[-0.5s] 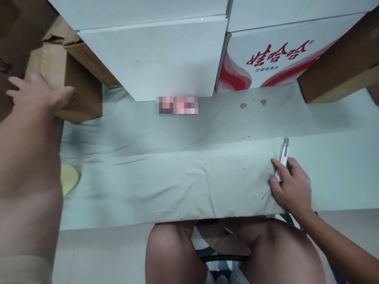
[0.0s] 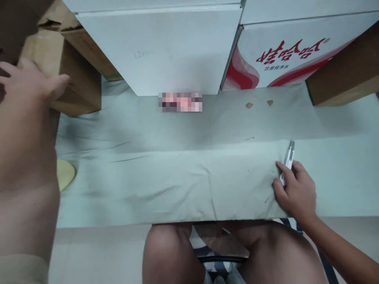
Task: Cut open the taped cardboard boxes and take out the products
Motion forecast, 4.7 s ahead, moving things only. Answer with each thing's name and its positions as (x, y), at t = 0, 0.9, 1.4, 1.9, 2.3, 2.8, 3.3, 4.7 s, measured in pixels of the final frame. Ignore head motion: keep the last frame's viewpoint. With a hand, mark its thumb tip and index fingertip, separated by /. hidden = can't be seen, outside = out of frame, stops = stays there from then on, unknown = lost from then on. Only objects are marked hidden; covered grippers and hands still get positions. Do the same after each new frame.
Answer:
white utility knife: (288, 162) (292, 161) (292, 161) (292, 160) (296, 162) (362, 252) (365, 256) (323, 183)
taped brown cardboard box: (84, 87) (124, 137) (210, 200) (233, 196) (235, 201) (236, 208) (237, 208) (237, 204)
right hand: (276, 176)/(276, 163) (279, 176)/(278, 161) (280, 176)/(278, 161) (280, 175)/(279, 160) (295, 179)/(293, 162) (357, 257)/(367, 250) outside/(376, 260) (329, 196)/(332, 191)

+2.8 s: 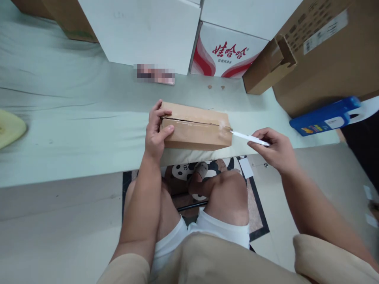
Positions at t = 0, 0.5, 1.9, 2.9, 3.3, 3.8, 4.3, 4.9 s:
white utility knife: (249, 138) (246, 131) (245, 131) (240, 127) stops
taped brown cardboard box: (195, 126) (197, 127) (197, 127) (204, 135) (210, 136) (204, 132) (205, 131) (211, 123)
white Super Meal product box: hidden hidden (200, 118) (200, 118) (200, 118) (206, 133) (208, 124) (297, 69)
left hand: (174, 129)/(171, 114) (174, 129)/(171, 113) (174, 128)/(159, 110) (166, 141)/(181, 131) (175, 140)/(183, 132) (168, 138)/(178, 128) (176, 139)/(172, 120) (183, 131)/(178, 125)
right hand: (248, 142)/(252, 140) (251, 133)/(252, 138) (248, 138)/(250, 137) (224, 145)/(212, 147) (240, 140)/(236, 141) (222, 148)/(217, 134) (227, 142)/(229, 127) (292, 117)/(277, 108)

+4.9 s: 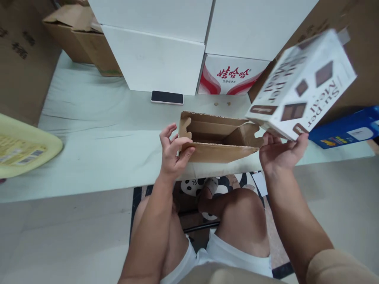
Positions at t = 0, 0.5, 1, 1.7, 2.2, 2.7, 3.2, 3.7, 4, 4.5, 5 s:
taped brown cardboard box: (219, 138) (136, 106) (139, 110) stops
white Super Meal product box: (302, 85) (240, 121) (229, 121) (212, 132) (296, 61) (248, 135) (277, 126) (277, 114) (269, 102) (264, 92) (264, 92)
empty open cardboard box: (261, 83) (261, 83) (261, 83) (261, 83) (261, 83) (261, 83) (261, 83) (261, 83) (274, 70) (282, 54) (282, 54)
left hand: (190, 148)/(187, 141) (135, 134)/(121, 134) (147, 145)/(118, 133) (209, 153)/(192, 132) (266, 138)/(241, 105) (215, 163)/(210, 146) (196, 156)/(195, 146) stops
right hand: (305, 131)/(287, 122) (249, 142)/(246, 139) (244, 143)/(236, 141) (226, 154)/(224, 147) (298, 138)/(302, 125) (270, 157)/(265, 153) (292, 138)/(295, 132) (270, 128)/(278, 119) (265, 113)/(273, 105) (248, 127)/(250, 117) (242, 152)/(241, 144)

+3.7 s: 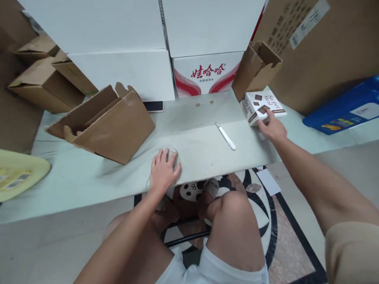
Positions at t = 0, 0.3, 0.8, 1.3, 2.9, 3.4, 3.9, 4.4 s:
taped brown cardboard box: (107, 125) (107, 125) (107, 125) (107, 125) (319, 228) (280, 120) (269, 91) (243, 66)
white Super Meal product box: (264, 106) (255, 93) (248, 84) (248, 84) (248, 84) (248, 84) (248, 84) hidden
empty open cardboard box: (256, 69) (252, 60) (254, 42) (254, 42) hidden hidden hidden hidden
left hand: (178, 163)/(176, 153) (176, 164)/(175, 154) (177, 164)/(176, 155) (175, 164)/(172, 153) (276, 212)/(250, 187) (204, 143)/(200, 127) (185, 158)/(181, 149) (186, 160)/(183, 150)
right hand: (257, 121)/(266, 111) (251, 106)/(259, 96) (234, 124)/(236, 113) (229, 153)/(228, 144) (302, 197)/(291, 176) unknown

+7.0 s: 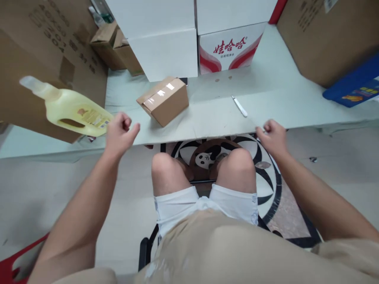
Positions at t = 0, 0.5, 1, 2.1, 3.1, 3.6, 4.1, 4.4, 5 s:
white utility knife: (240, 106) (240, 106) (240, 106) (228, 84) (209, 101) (223, 91) (233, 89) (240, 88) (241, 83)
brown cardboard box with three tape strips: (164, 101) (164, 101) (164, 101) (195, 102) (203, 103) stops

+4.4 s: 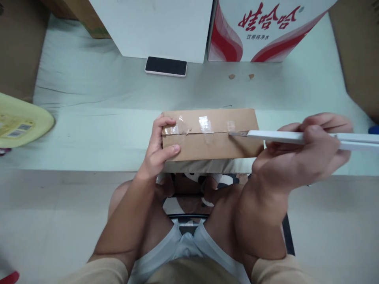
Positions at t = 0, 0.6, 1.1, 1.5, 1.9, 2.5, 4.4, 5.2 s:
white utility knife: (311, 139) (318, 126) (319, 126) (333, 136) (341, 142) (251, 110) (251, 110) hidden
brown cardboard box with three tape strips: (211, 134) (209, 135) (209, 135) (209, 135) (208, 134) (208, 133) (189, 137) (181, 149)
yellow product box: hidden hidden hidden hidden hidden hidden (177, 155) (187, 139)
left hand: (179, 152)/(173, 124) (179, 151)/(171, 123) (180, 152)/(169, 123) (179, 151)/(168, 121) (179, 149)/(155, 114) (169, 145)/(154, 125) (117, 156)/(126, 140) (121, 176)/(136, 148)
right hand: (305, 124)/(292, 128) (314, 110)/(299, 126) (309, 109)/(287, 124) unknown

